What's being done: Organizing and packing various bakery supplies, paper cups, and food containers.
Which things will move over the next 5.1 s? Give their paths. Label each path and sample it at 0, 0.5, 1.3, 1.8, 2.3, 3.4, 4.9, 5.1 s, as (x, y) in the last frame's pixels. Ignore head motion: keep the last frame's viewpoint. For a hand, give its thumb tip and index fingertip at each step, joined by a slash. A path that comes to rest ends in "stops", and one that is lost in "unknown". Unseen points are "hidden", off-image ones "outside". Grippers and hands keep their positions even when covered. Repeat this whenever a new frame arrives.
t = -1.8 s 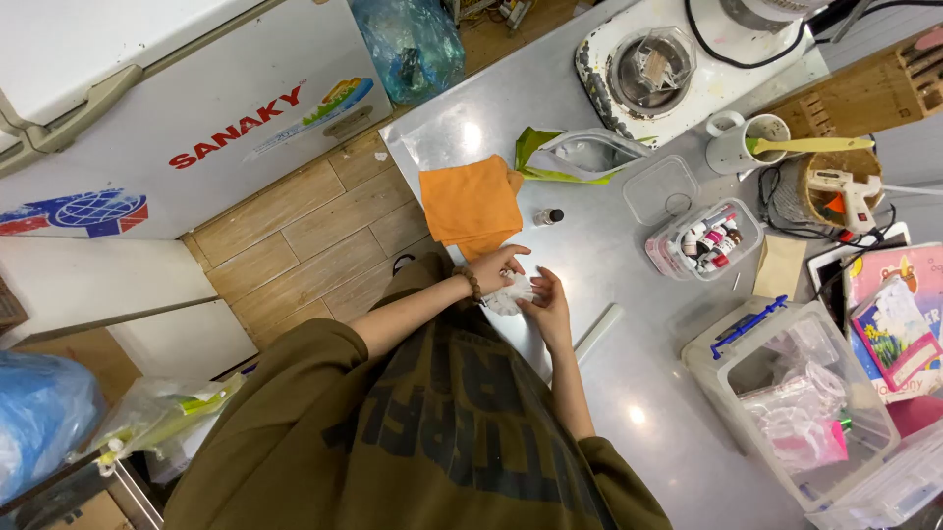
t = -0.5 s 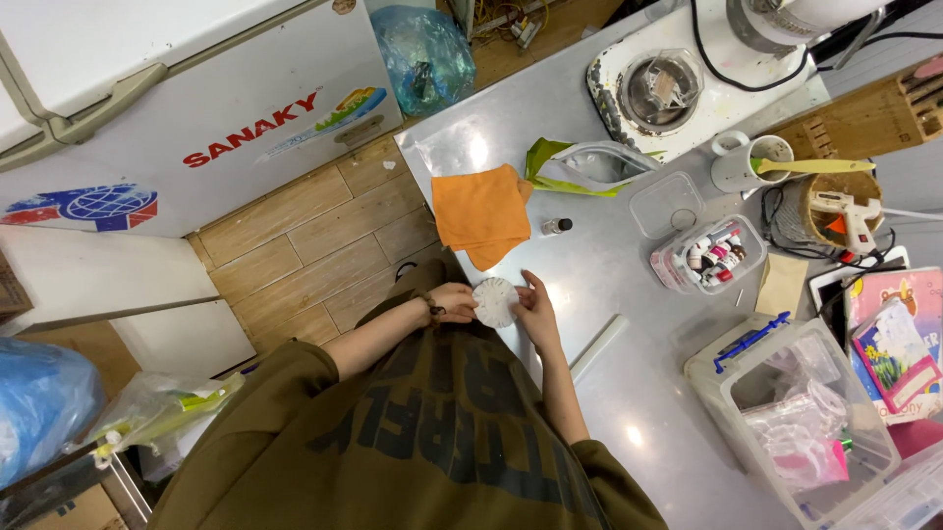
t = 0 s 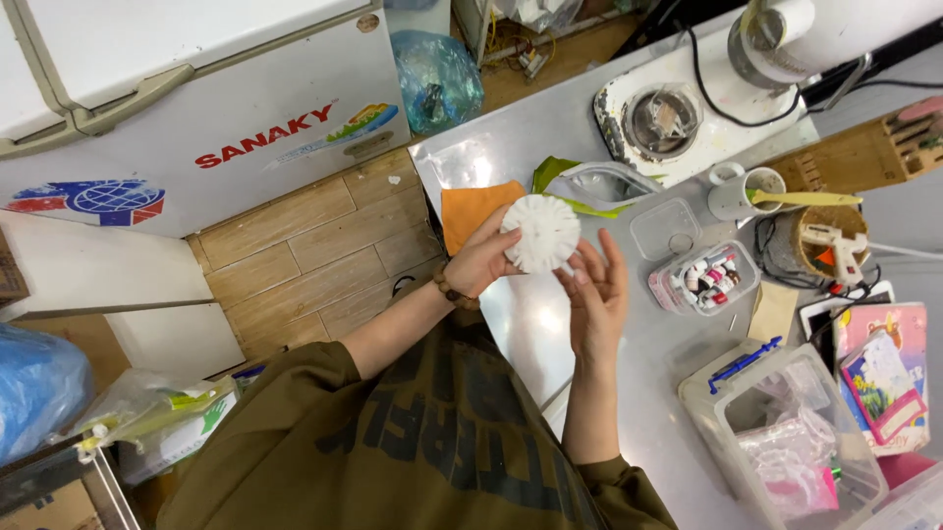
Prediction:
white and pink ruffled fondant rosette: (539, 234) (548, 203) (527, 259) (525, 236) (485, 208) (242, 186) (116, 167) (87, 156)
left hand: (516, 229)/(532, 204) (525, 225)/(539, 176) (477, 278)/(479, 284) (506, 247)/(512, 227) (448, 196)/(467, 176) (225, 194)/(200, 156) (80, 173)/(96, 154) (59, 165)/(62, 153)
right hand: (578, 273)/(603, 234) (620, 287)/(624, 225) (593, 288)/(544, 188) (580, 250)/(522, 172) (520, 227)/(511, 203) (285, 185)/(276, 166) (16, 126)/outside outside

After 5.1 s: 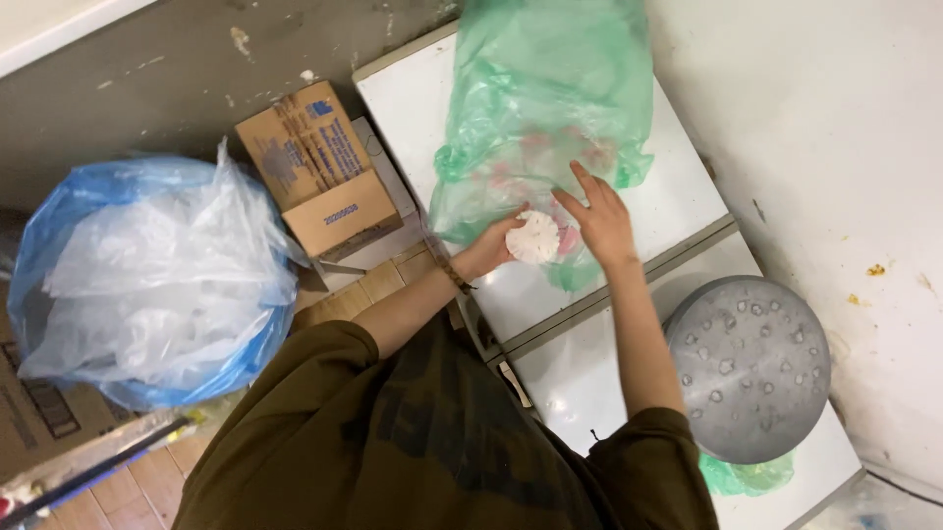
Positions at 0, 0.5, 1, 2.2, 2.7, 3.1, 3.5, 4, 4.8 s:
white and pink ruffled fondant rosette: (533, 237) (534, 222) (533, 211) hidden hidden hidden hidden hidden hidden
board of pink decorations in green wrap: (538, 188) (579, 204) (578, 179) (570, 171) (577, 167) (583, 164) (593, 174) (593, 174) (580, 208)
left hand: (522, 220)/(535, 208) (523, 230)/(520, 214) (521, 220)/(520, 194) (587, 118)/(582, 82) (576, 119)/(563, 78) (559, 125)/(538, 85) (538, 271)/(544, 259) (504, 224)/(506, 198) (504, 200)/(488, 195)
right hand: (577, 207)/(559, 189) (572, 251)/(566, 239) (564, 200)/(558, 191) (543, 136)/(573, 82) (544, 155)/(568, 110) (561, 211)/(572, 188) (621, 279)/(626, 258) (629, 286)/(644, 266) (644, 239)/(623, 246)

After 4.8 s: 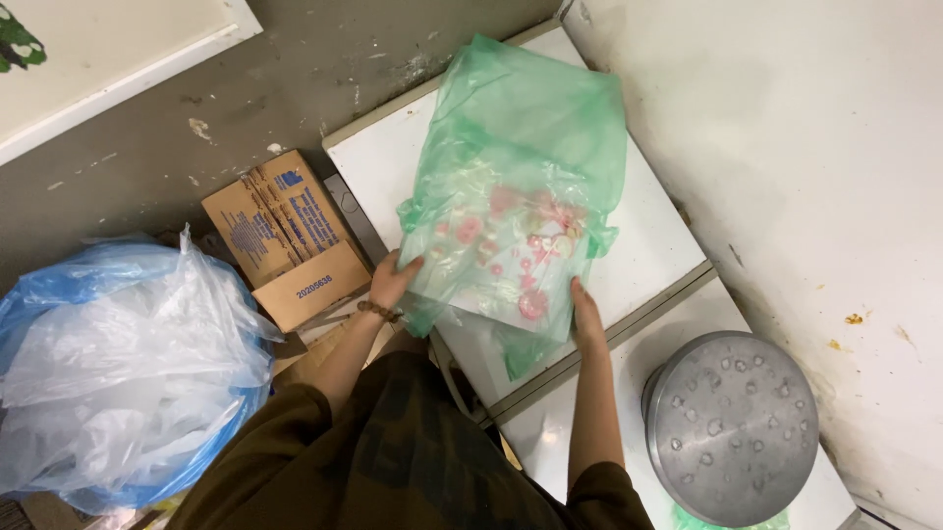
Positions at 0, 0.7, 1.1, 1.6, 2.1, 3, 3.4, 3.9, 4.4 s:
board of pink decorations in green wrap: (504, 253) (482, 307) (490, 310) (501, 319) (470, 315) (568, 300) (585, 278) (563, 300) (516, 295)
left hand: (420, 258)/(410, 253) (444, 207)/(446, 168) (455, 193)/(449, 157) (487, 222)/(481, 168) (571, 258)/(567, 257) (457, 221)/(455, 205) (513, 316)/(505, 291) (476, 316)/(466, 273) (441, 349)/(433, 292)
right hand: (573, 276)/(560, 284) (564, 359)/(550, 353) (568, 379)/(548, 359) (559, 391)/(545, 371) (535, 373)/(524, 360) (566, 375)/(564, 355) (576, 352)/(570, 329) (530, 364)/(530, 342) (621, 311)/(615, 307)

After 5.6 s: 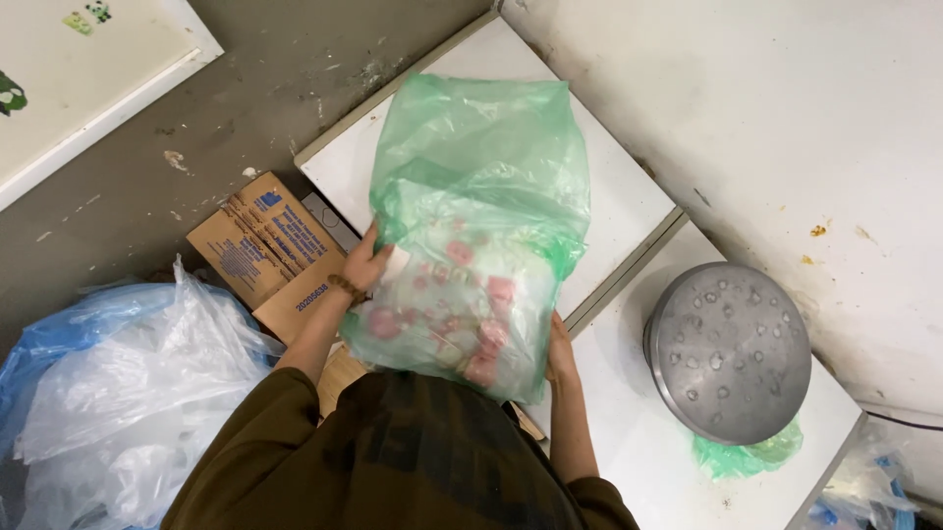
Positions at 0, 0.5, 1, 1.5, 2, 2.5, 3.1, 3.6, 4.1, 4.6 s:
board of pink decorations in green wrap: (457, 306) (461, 320) (498, 314) (480, 311) (457, 313) (469, 325) (458, 336) (456, 332) (459, 335) (454, 328)
green plastic bag: (480, 155) (480, 155) (480, 155) (480, 155) (480, 155) (480, 155) (480, 155) (480, 155) (480, 155) (438, 139)
left hand: (393, 248)/(381, 215) (556, 278)/(585, 251) (521, 199)/(519, 177) (382, 284)/(376, 290) (380, 258)/(365, 251) (367, 253)/(366, 243) (419, 251)/(420, 244) (416, 241)/(414, 222) (421, 252)/(424, 238) (365, 230)/(350, 215)
right hand: (545, 314)/(536, 302) (539, 315)/(527, 306) (562, 349)/(550, 336) (546, 373)/(541, 397) (488, 201)/(516, 180) (497, 215)/(511, 216) (435, 244)/(448, 236) (423, 256)/(427, 244) (424, 249)/(423, 233) (436, 241)/(436, 239)

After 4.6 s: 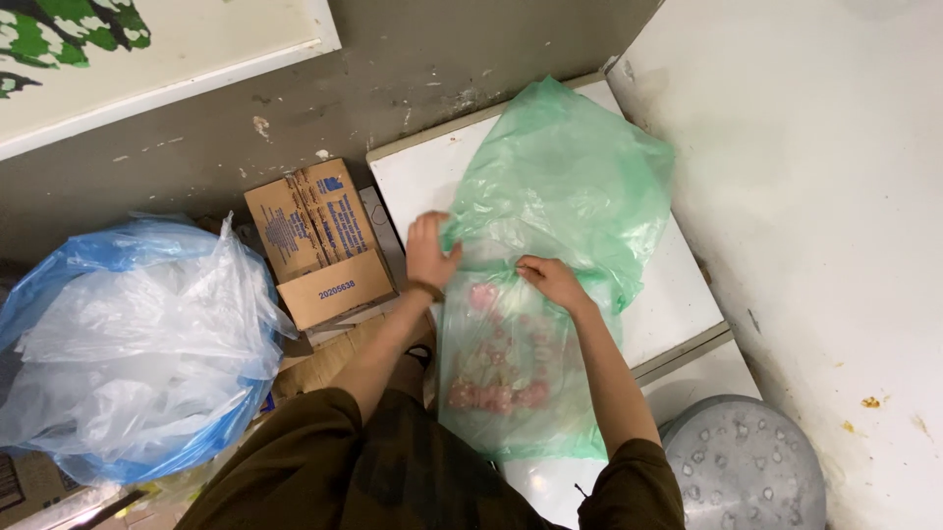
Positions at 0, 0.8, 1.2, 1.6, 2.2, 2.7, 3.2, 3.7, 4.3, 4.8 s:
board of pink decorations in green wrap: (516, 361) (509, 349) (525, 342) (505, 330) (531, 315) (561, 306) (571, 308) (611, 312) (609, 301) (639, 295)
green plastic bag: (563, 184) (531, 198) (533, 198) (574, 245) (570, 270) (574, 272) (570, 276) (596, 280) (590, 277) (598, 273)
left hand: (460, 243)/(453, 225) (582, 273)/(590, 264) (631, 285)/(642, 275) (605, 383)/(606, 373) (444, 280)/(459, 273) (499, 297)/(506, 286) (633, 375)/(629, 376) (655, 398)/(647, 400) (547, 345)/(579, 328) (479, 280)/(488, 259)
right hand: (518, 272)/(518, 269) (536, 255)/(539, 246) (531, 246)/(532, 243) (529, 252)/(529, 248) (597, 250)/(599, 242) (620, 388)/(625, 376) (574, 415)/(584, 415) (619, 405)/(613, 400) (590, 400)/(592, 393) (531, 328)/(526, 313)

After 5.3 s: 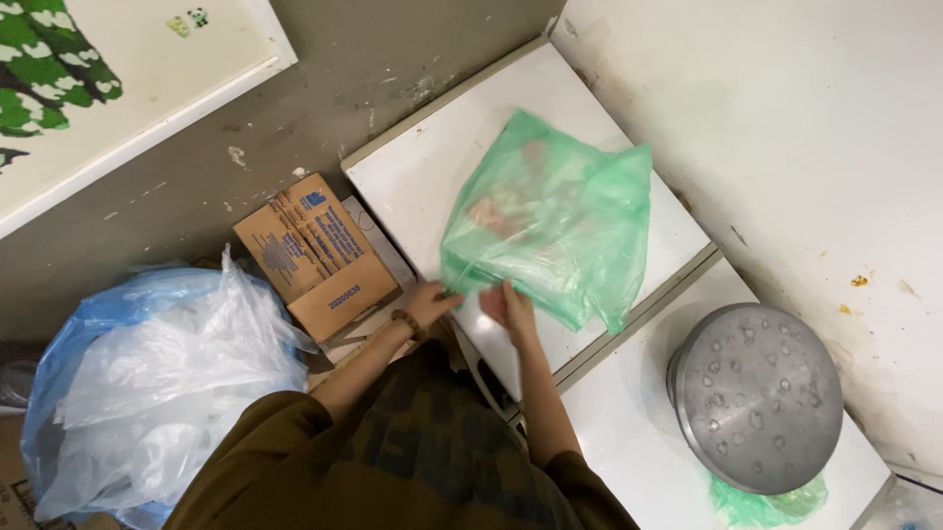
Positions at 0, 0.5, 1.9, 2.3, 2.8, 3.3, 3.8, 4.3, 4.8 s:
board of pink decorations in green wrap: (545, 221) (545, 221) (545, 221) (545, 221) (545, 221) (543, 221) (546, 212) (557, 223) (608, 276)
green plastic bag: (550, 221) (543, 224) (567, 229) (557, 226) (560, 224) (542, 217) (544, 211) (557, 223) (588, 265)
left hand: (463, 297)/(455, 304) (573, 330)/(576, 328) (511, 294)/(507, 291) (498, 278)/(493, 279) (481, 232)/(492, 267) (488, 276)/(475, 257) (481, 266)/(468, 269) (479, 244)/(464, 243) (477, 297)/(476, 278)
right hand: (508, 279)/(494, 290) (606, 325)/(614, 317) (538, 328)/(545, 313) (572, 309)/(556, 304) (603, 316)/(563, 309) (570, 309)/(577, 298) (585, 303)/(576, 298) (597, 304)/(605, 307) (623, 387)/(636, 366)

